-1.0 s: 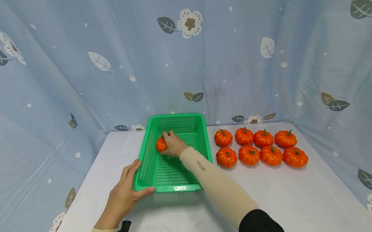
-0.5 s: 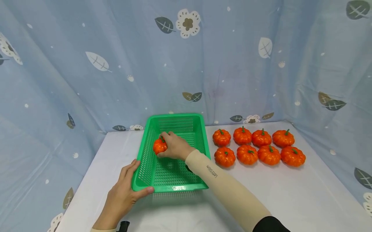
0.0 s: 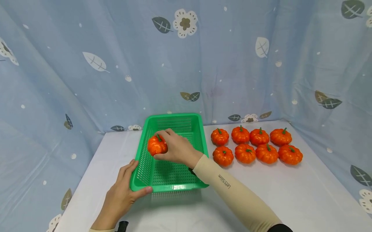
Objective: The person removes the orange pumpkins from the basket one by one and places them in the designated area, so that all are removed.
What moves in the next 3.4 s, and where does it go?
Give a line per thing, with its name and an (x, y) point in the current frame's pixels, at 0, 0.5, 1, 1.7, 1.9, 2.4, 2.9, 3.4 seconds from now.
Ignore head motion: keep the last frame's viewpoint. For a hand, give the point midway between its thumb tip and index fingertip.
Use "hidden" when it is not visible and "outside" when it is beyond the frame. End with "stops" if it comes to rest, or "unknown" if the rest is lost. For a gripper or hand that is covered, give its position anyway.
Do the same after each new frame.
small orange pumpkin: (158, 146) (173, 140) (204, 141) (226, 160) (229, 165) (225, 173) (224, 176) (224, 176)
right hand: (152, 147) (168, 142) (203, 143) (226, 162) (228, 168) (224, 177) (222, 179) (222, 176)

